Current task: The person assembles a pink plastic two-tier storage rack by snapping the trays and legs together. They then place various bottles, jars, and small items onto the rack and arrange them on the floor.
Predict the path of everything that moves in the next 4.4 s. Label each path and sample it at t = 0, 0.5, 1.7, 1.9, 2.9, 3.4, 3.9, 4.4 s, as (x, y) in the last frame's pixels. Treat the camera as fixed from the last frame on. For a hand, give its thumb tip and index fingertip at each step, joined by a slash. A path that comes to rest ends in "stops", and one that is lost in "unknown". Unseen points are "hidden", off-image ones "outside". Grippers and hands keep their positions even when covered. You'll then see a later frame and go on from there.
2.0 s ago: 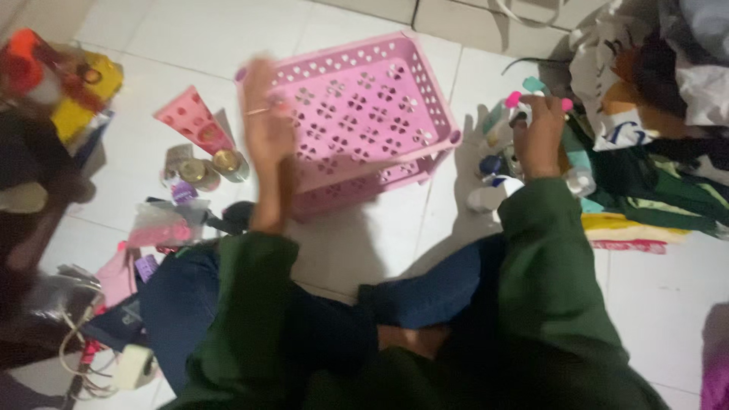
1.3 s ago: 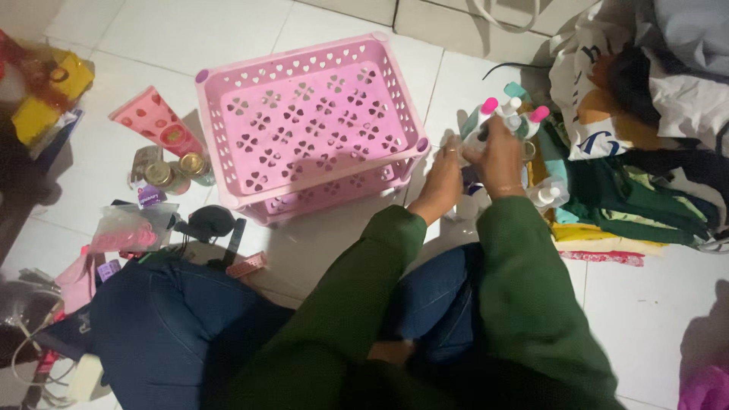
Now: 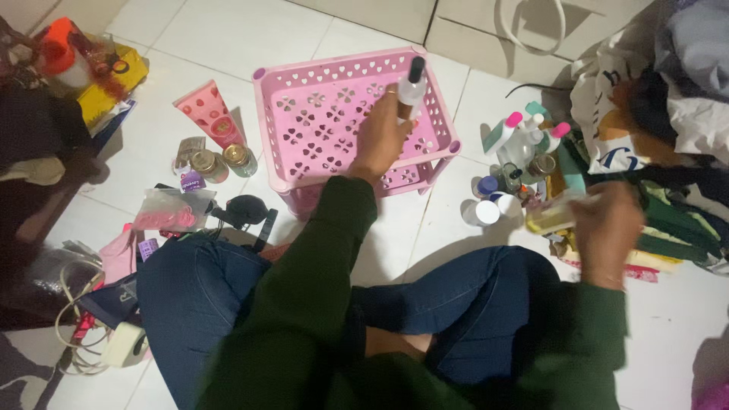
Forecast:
clear bottle with black cap: (410, 90) (380, 58) (389, 49) stops
spray bottle with yellow liquid: (556, 215) (410, 63) (418, 39) stops
clear bottle with pale cap: (521, 148) hidden (524, 145) (535, 130) (352, 72) (351, 64) stops
white and teal bottle with pink cap: (501, 133) (501, 133) (501, 133) (501, 133) (492, 142) (474, 88) (368, 82) (367, 81)
white bottle with pink cap and dark label: (552, 138) (552, 138) (552, 138) (552, 138) (552, 138) (552, 138) (545, 131) (535, 122)
left hand: (415, 120)/(401, 87) (383, 94)/(367, 53) (413, 102)/(395, 76) (488, 126)/(492, 81) (344, 90)/(312, 49) (467, 105)/(465, 71) (380, 92)/(370, 64) (368, 92)/(356, 69)
right hand: (572, 201)/(593, 196) (410, 37)/outside (524, 146)/(530, 130) (545, 130)/(546, 112) (510, 133)/(510, 127) (489, 92)/(497, 62) (540, 132)/(549, 110) (543, 109)/(541, 106)

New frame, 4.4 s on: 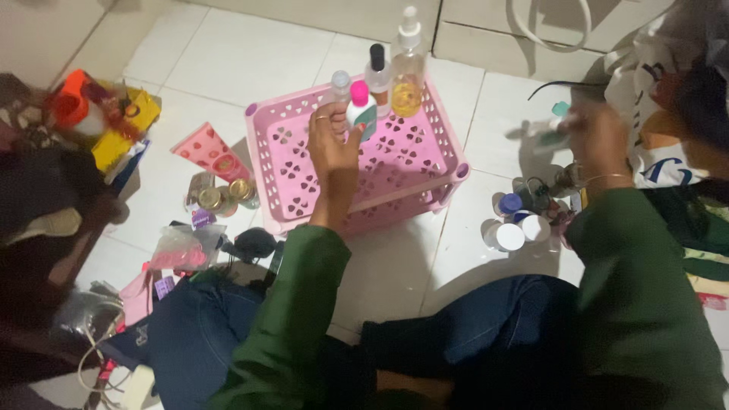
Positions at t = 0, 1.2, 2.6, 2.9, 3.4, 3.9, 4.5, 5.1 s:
white and teal bottle with pink cap: (361, 112) (368, 112) (356, 93) stops
white bottle with pink cap and dark label: (560, 133) (409, 104) stops
small white spray bottle: (544, 128) (398, 114) (389, 103) stops
pink bottle with wide clear cap: (595, 240) (595, 240) (366, 124) stops
labelled glass jar with gold lid: (579, 186) (579, 186) (568, 176) (576, 171) (559, 141) (285, 135) (288, 141) (288, 153)
left hand: (361, 125)/(345, 104) (390, 139)/(383, 126) (369, 147)/(350, 120) (456, 180)/(445, 157) (495, 194)/(485, 147) (315, 140)/(286, 104) (324, 147)/(308, 115) (191, 138)/(160, 104)
right hand: (569, 118)/(567, 115) (450, 134)/(463, 108) (574, 184)/(590, 169) (561, 183)/(583, 163) (547, 160)/(578, 131) (311, 182)/(307, 146) (340, 173)/(334, 159) (332, 175)/(328, 164)

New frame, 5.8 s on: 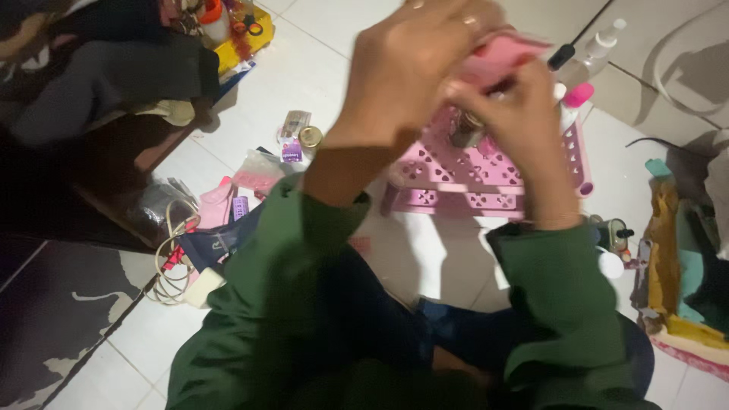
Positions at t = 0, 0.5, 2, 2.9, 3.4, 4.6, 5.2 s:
gold-lidded jar with green contents: (340, 144) (340, 144) (340, 144) (340, 144) (455, 114) (441, 96) (437, 91)
clear glass jar with gold lid: (311, 140) (311, 140) hidden (450, 149) (459, 147) (450, 142) (443, 145)
pink strawberry tube: (498, 61) (519, 115) (531, 103) stops
left hand: (476, 50)/(487, 21) (355, 122)/(345, 99) (318, 128)/(315, 123) (453, 170)/(452, 122) (438, 143)/(456, 82) (446, 89)/(448, 59) (414, 85)/(436, 47)
right hand: (442, 87)/(464, 58) (502, 126)/(536, 123) (422, 162)/(424, 143) (469, 173)/(473, 151) (507, 163)/(543, 144) (436, 151)/(469, 130) (435, 159)/(467, 123)

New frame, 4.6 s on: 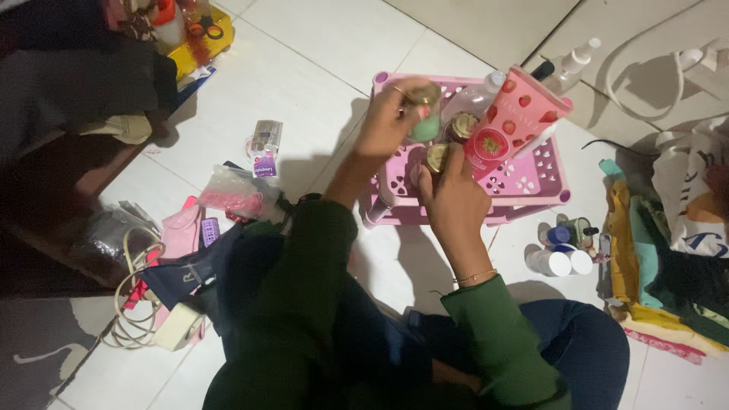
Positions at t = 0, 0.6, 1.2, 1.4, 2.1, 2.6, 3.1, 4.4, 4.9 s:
labelled glass jar with gold lid: (461, 128) (461, 128) (461, 128) (465, 125) (479, 117) (421, 153) (404, 144) hidden (422, 137)
gold-lidded jar with green contents: (423, 112) (426, 112) (421, 89) (427, 96) (422, 95) (434, 91) stops
clear glass jar with gold lid: (436, 161) (430, 164) (426, 123) (431, 125) (442, 125) stops
small packet with purple label: (265, 148) (265, 148) (265, 148) (265, 148) (265, 148) (265, 148) (265, 148) (372, 133) (355, 124)
round white perforated container: hidden hidden hidden hidden hidden hidden hidden (423, 146) (429, 175)
left hand: (430, 107)/(431, 76) (406, 107)/(425, 68) (417, 104)/(421, 76) (412, 113)/(426, 70) (418, 156)/(423, 89) (406, 123)/(428, 72) (391, 108)/(401, 81) (357, 122)/(353, 92) (349, 131)/(326, 99)
right hand: (421, 169)/(453, 147) (420, 176)/(451, 140) (446, 145)/(449, 127) (453, 130)/(460, 114) (484, 120)/(486, 86) (436, 171)/(433, 118) (408, 165)/(406, 118) (424, 164)/(435, 153) (447, 178)/(460, 177)

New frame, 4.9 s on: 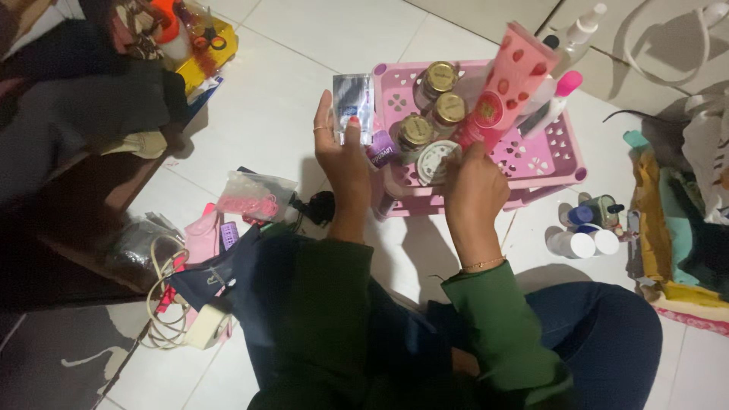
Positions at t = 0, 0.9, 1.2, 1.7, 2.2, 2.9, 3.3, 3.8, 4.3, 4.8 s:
pink strawberry tube: (505, 89) (491, 91) (491, 95) (491, 95) (491, 95) (491, 95) (492, 103) outside outside (524, 5)
small packet with purple label: (359, 117) (386, 107) hidden hidden hidden hidden hidden hidden hidden hidden
left hand: (352, 125)/(327, 95) (377, 126)/(362, 91) (399, 140)/(386, 100) (409, 148)/(398, 121) (426, 143)/(430, 96) (428, 135)/(425, 85) (463, 124)/(461, 80) (459, 97)/(465, 77) (474, 104)/(481, 84) (490, 63)/(488, 3)
right hand: (457, 165)/(470, 162) (475, 122)/(494, 109) (425, 157)/(430, 129) (459, 165)/(462, 153) (428, 179)/(449, 152) (440, 169)/(451, 160) (465, 149)/(509, 132) (639, 139)/(715, 132) (519, 18)/outside (495, 47)/(520, 15)

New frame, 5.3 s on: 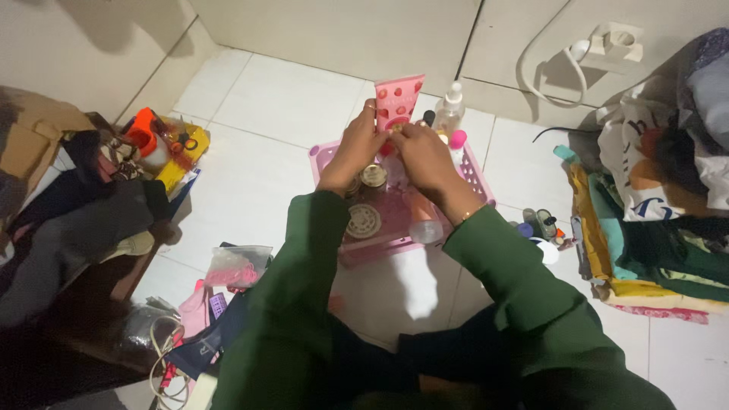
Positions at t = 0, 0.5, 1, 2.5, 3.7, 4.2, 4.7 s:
white bottle with pink cap and dark label: (457, 147) (457, 147) (457, 147) (444, 138) (452, 149) stops
pink bottle with wide clear cap: (423, 216) (423, 216) (415, 182) (402, 182) stops
pink strawberry tube: (396, 106) (423, 100) (448, 99) (407, 124) stops
left hand: (388, 132)/(379, 105) (392, 144)/(385, 102) (432, 108)/(425, 70) (430, 126)/(394, 64) (456, 76)/(468, 66) (526, 269)/(529, 258) (504, 281)/(511, 263)
right hand: (400, 156)/(393, 140) (429, 157)/(418, 140) (409, 194)/(407, 175) (432, 170)/(450, 129) (534, 221)/(551, 206) (530, 266)/(534, 245) (526, 274)/(534, 246)

